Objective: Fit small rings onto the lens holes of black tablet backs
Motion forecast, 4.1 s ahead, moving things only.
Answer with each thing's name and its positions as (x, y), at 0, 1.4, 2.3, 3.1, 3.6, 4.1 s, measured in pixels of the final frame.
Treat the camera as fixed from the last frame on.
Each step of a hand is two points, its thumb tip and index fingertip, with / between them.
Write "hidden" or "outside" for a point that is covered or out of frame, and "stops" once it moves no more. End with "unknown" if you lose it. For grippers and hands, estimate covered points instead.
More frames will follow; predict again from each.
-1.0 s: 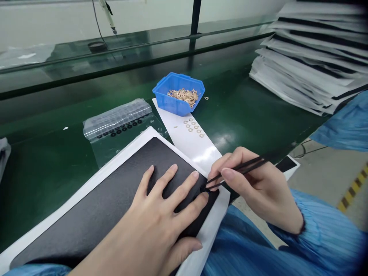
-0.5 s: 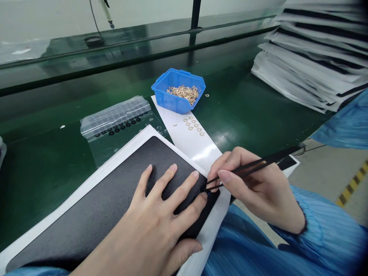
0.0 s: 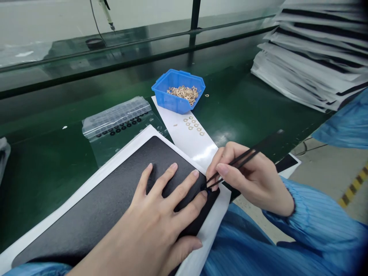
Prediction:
black tweezers: (244, 159) (243, 155) (243, 156) (145, 105) (143, 118) (129, 119)
black tablet back with white foam sheet: (115, 217) (115, 217) (115, 217) (115, 217) (146, 227) (147, 204)
left hand: (205, 234)/(208, 197) (204, 237)/(208, 198) (202, 237)/(210, 198) (205, 242)/(214, 200) (146, 155)/(135, 131) (134, 150)/(128, 150)
right hand: (217, 166)/(221, 176) (213, 175)/(214, 177) (214, 179)/(217, 178) (136, 115)/(142, 114) (141, 133)/(158, 130) (140, 130)/(142, 127)

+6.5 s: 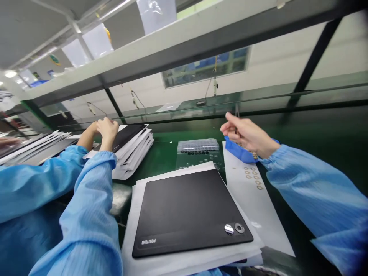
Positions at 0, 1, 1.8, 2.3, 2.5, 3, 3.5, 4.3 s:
black tweezers: (237, 121) (271, 166) (295, 228) (297, 230) (297, 231) (298, 232) (304, 247) (301, 241)
left hand: (138, 119)/(137, 115) (241, 187)/(244, 186) (211, 231)/(229, 223) (212, 233)/(239, 234) (212, 233)/(239, 234) (211, 234)/(237, 232) (213, 234)/(241, 224) (218, 251)/(242, 232)
right hand: (226, 114)/(223, 129) (253, 166)/(262, 170) (269, 213)/(267, 224) (267, 216)/(267, 225) (266, 217)/(266, 226) (263, 217)/(264, 225) (254, 222)/(261, 225) (266, 228)/(265, 227)

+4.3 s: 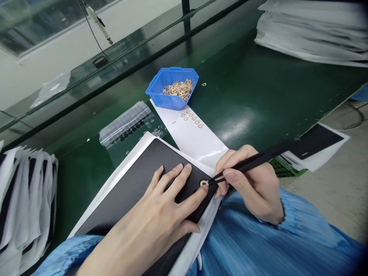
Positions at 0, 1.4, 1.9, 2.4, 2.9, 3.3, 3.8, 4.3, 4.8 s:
black tweezers: (253, 162) (170, 56) (165, 63) (152, 53) (164, 60) (120, 120) (123, 133) (117, 134) (222, 161)
left hand: (202, 227)/(209, 187) (180, 179)/(160, 144) (176, 175)/(157, 141) (171, 169)/(155, 140) (160, 160)/(147, 145) (157, 157)/(146, 149) (157, 156)/(147, 150) (157, 156)/(147, 150) (174, 170)/(168, 141)
right hand: (225, 171)/(225, 173) (165, 66)/(169, 69) (153, 62)/(165, 71) (144, 82)/(156, 79) (160, 73)/(166, 74) (125, 126)/(130, 122) (121, 141)/(121, 139) (115, 141)/(116, 139) (206, 187)/(212, 187)

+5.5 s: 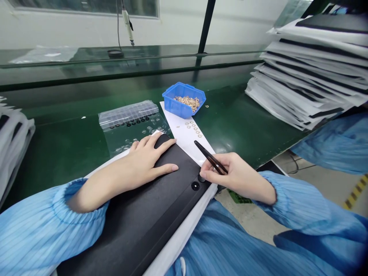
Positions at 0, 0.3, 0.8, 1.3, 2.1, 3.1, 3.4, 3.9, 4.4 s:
black tweezers: (211, 159) (210, 170) (259, 170) (242, 164) (242, 163) (235, 154) (220, 115) (230, 157) (222, 144)
right hand: (202, 174)/(204, 178) (204, 175)/(214, 184) (222, 166)/(217, 173) (207, 170)/(214, 174) (208, 175)/(218, 177) (208, 174)/(211, 174) (194, 137)/(201, 139) (207, 181)/(210, 176) (204, 169)/(207, 165)

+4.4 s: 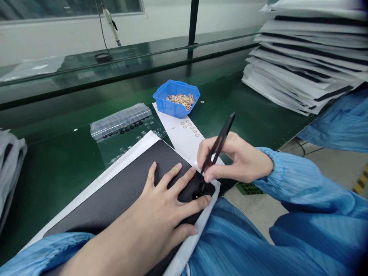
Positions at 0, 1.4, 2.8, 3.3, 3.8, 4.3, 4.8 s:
black tweezers: (218, 147) (170, 115) (196, 105) (178, 125) (189, 110) (202, 108) (202, 110)
black tablet back with white foam sheet: (129, 215) (145, 217) hidden hidden hidden hidden hidden
left hand: (190, 219)/(212, 199) (165, 168)/(166, 146) unknown
right hand: (200, 177)/(204, 172) (161, 124)/(165, 130) (181, 95)/(176, 106) (162, 124)/(169, 134) (176, 107)/(181, 116) (191, 109)/(195, 111) (191, 108)/(195, 114)

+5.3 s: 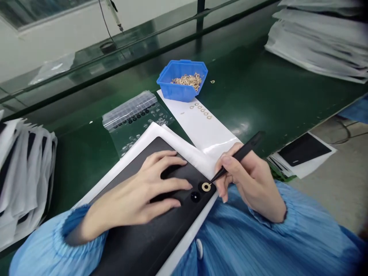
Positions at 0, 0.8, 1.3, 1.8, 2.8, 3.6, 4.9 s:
black tweezers: (238, 157) (238, 160) (253, 167) (261, 171) (261, 182) (188, 29) (126, 121)
left hand: (179, 199)/(193, 189) (184, 211)/(203, 201) (185, 210)/(206, 190) (189, 206)/(204, 186) (187, 213)/(195, 191) (187, 196)/(194, 187) (158, 146)/(147, 140)
right hand: (223, 158)/(225, 167) (220, 162)/(226, 169) (219, 173)/(222, 175) (225, 176)/(229, 176) (219, 189)/(224, 188) (184, 46)/(187, 50) (128, 123)/(125, 120)

